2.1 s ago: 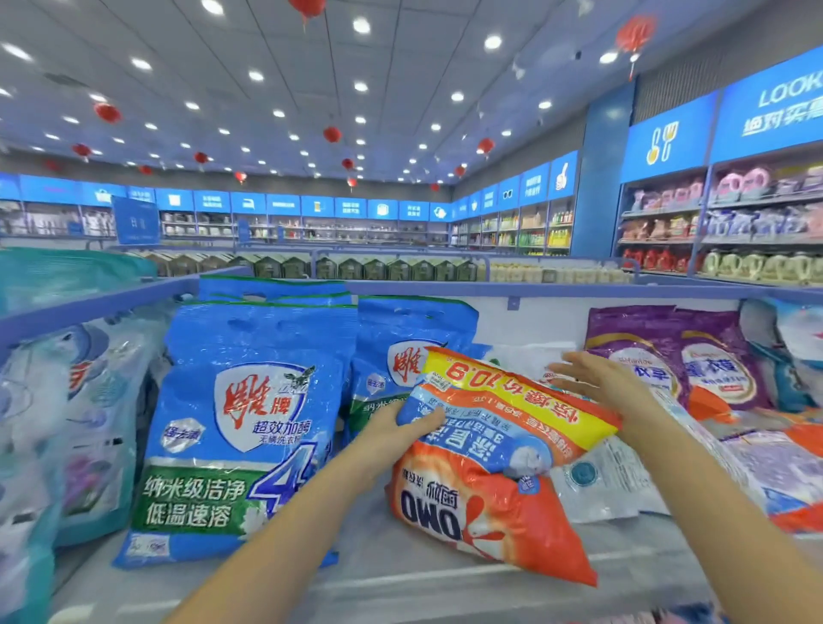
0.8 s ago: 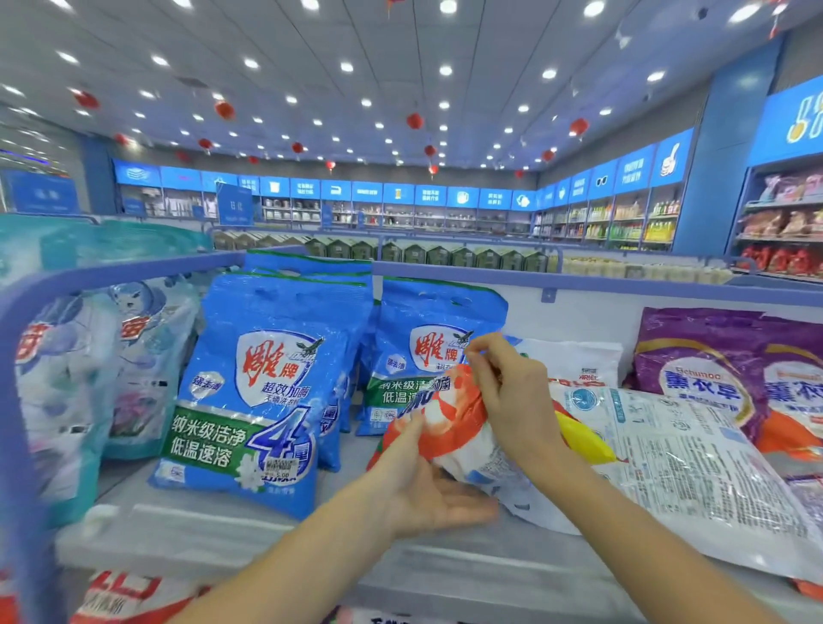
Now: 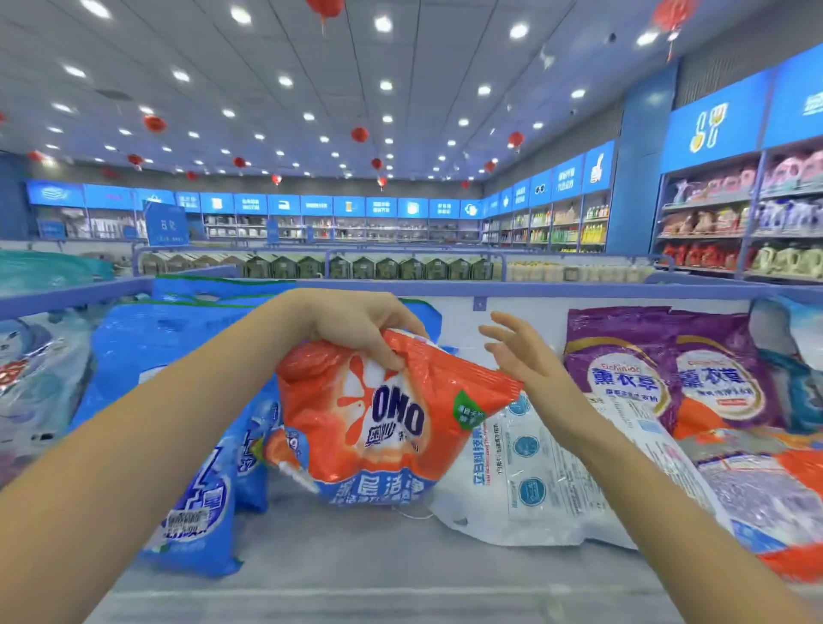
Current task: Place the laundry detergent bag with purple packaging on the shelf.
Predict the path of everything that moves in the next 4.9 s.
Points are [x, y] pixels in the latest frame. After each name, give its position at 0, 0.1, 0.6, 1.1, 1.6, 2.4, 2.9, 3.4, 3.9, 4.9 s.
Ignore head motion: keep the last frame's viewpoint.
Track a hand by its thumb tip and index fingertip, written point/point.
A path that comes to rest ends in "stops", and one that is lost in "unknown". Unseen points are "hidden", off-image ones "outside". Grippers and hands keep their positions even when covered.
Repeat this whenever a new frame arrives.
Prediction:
orange OMO detergent bag: [379, 418] [380, 426] [372, 394] [401, 435] [411, 434] [418, 426] [427, 400] [371, 392] [91, 496] outside
left hand: [401, 367]/[424, 359] [394, 373]/[416, 358] [340, 320]/[305, 311] [362, 289]/[338, 293] [303, 291]/[275, 316] [311, 446]/[315, 412] [315, 488]/[308, 447] [186, 581]/[168, 544] unknown
right hand: [484, 340]/[477, 321] [490, 342]/[455, 338] [424, 291]/[410, 303] [463, 313]/[452, 334] [466, 310]/[454, 336] [403, 537]/[418, 456] [412, 496]/[416, 455] [375, 523]/[369, 496] unknown

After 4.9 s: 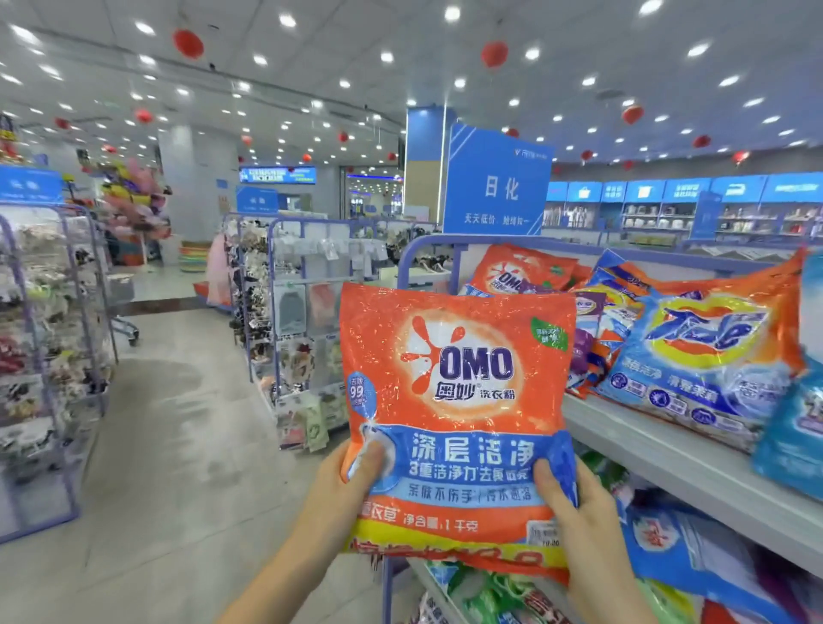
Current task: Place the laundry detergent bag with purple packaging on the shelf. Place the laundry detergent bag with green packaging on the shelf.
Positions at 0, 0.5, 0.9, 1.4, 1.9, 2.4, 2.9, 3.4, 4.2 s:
orange OMO detergent bag: [459, 428] [460, 332] [587, 313] [580, 363] [574, 361] [562, 352] [551, 346] [551, 346] hidden
purple lavender detergent bag: [583, 354] [583, 354] [583, 354] [583, 354] [566, 330] [589, 319] [667, 332] [740, 440] hidden
left hand: [391, 434]/[392, 441] [386, 287]/[386, 308] [445, 265]/[449, 272] [442, 289]/[447, 299] [436, 291]/[444, 303] [450, 313]/[462, 300] [461, 326]/[474, 312] [485, 397]/[602, 450] unknown
right hand: [530, 463]/[523, 445] [460, 312]/[458, 308] [497, 283]/[499, 279] [475, 308]/[509, 295] [499, 312]/[522, 301] [537, 317]/[551, 325] [605, 336]/[570, 316] [641, 433]/[639, 401] unknown

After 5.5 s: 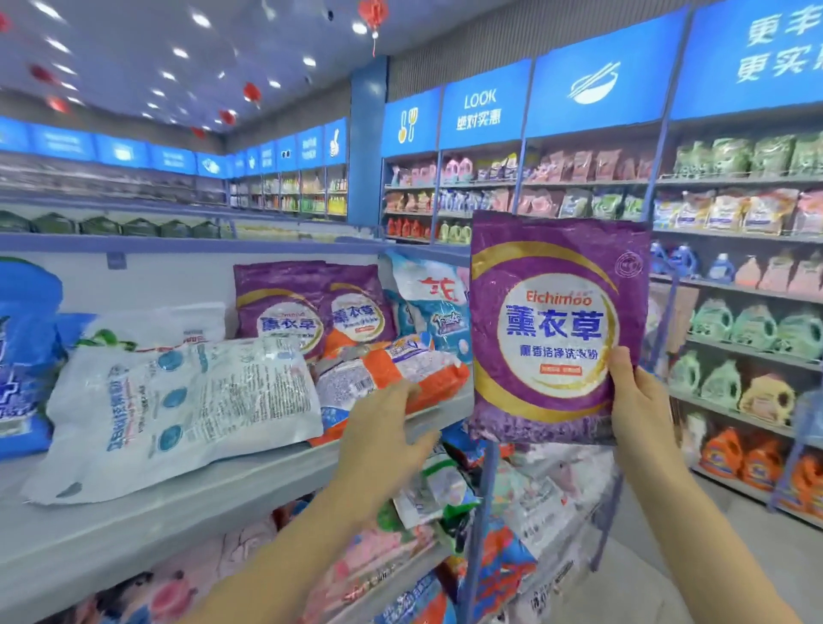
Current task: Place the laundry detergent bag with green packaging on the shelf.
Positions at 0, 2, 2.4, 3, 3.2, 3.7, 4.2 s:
purple lavender detergent bag: [556, 329] [373, 322] [380, 319] hidden hidden hidden hidden
orange Tide detergent bag: [383, 383] hidden [232, 364] [377, 322] [391, 319] [374, 330] [374, 333]
right hand: [618, 341]/[582, 360] [383, 311]/[386, 303] [341, 325]/[338, 333] [414, 234]/[402, 241] [434, 236]/[427, 240] [445, 256]/[436, 259] [437, 275]/[419, 281]

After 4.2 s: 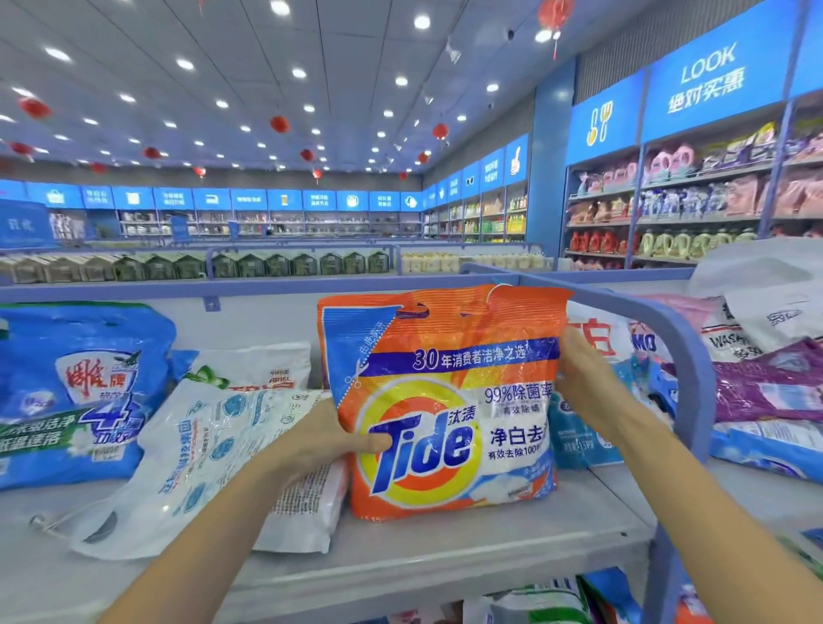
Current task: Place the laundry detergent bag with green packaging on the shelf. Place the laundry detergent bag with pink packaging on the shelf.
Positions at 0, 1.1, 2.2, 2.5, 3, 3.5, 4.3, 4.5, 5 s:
orange Tide detergent bag: [444, 401] [328, 361] hidden hidden hidden outside outside stops
left hand: [398, 442]/[393, 401] [171, 502]/[250, 437] unknown
right hand: [541, 325]/[524, 329] [441, 416]/[441, 409] unknown

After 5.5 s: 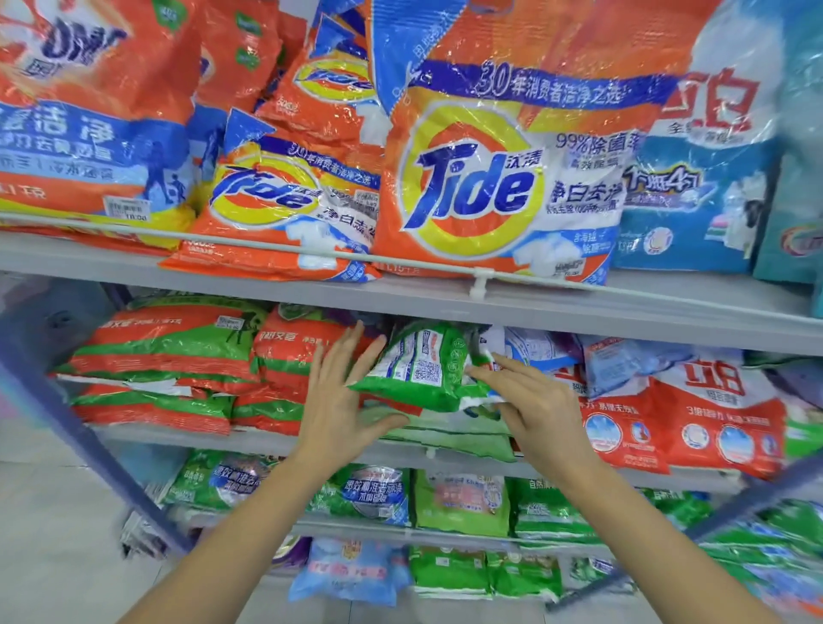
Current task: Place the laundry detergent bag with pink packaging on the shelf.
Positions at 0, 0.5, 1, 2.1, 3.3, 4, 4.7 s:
green and white Ariel detergent bag: [424, 367] [519, 391] [567, 327] outside outside outside outside
left hand: [412, 408]/[385, 334] [477, 346]/[482, 343] [566, 391]/[529, 353] outside outside outside outside
right hand: [500, 391]/[469, 369] [604, 291]/[628, 300] [658, 163]/[716, 187] outside outside outside outside

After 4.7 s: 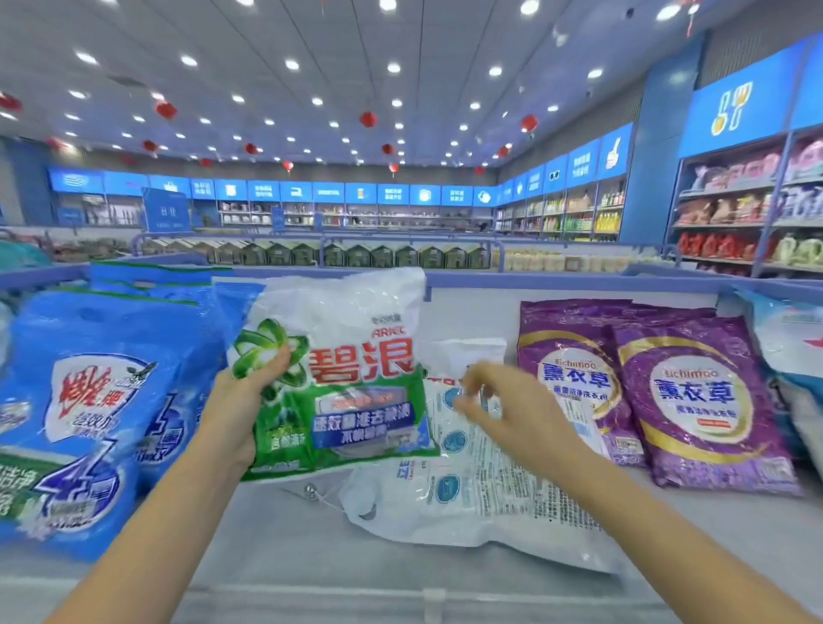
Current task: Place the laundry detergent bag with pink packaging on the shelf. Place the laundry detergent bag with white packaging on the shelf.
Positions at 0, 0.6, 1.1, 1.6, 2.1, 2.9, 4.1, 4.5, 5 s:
green and white Ariel detergent bag: [332, 373] [224, 351] [406, 363] [465, 411] [503, 416] [503, 416] [503, 416] hidden hidden
teal and white Liby detergent bag: [489, 476] [513, 451] [702, 414] [714, 413] [718, 408] [675, 405] [672, 324] [414, 343] outside
left hand: [292, 351]/[291, 344] [203, 323]/[202, 317] [372, 337]/[368, 334] [407, 371]/[401, 408] [508, 341]/[493, 336] [618, 389]/[606, 414] [658, 487]/[607, 438] [350, 492]/[328, 491] unknown
right hand: [449, 397]/[457, 387] [494, 416]/[503, 448] [808, 346]/[771, 379] outside/[822, 384] outside outside [728, 458]/[732, 427] [530, 427]/[512, 427] outside

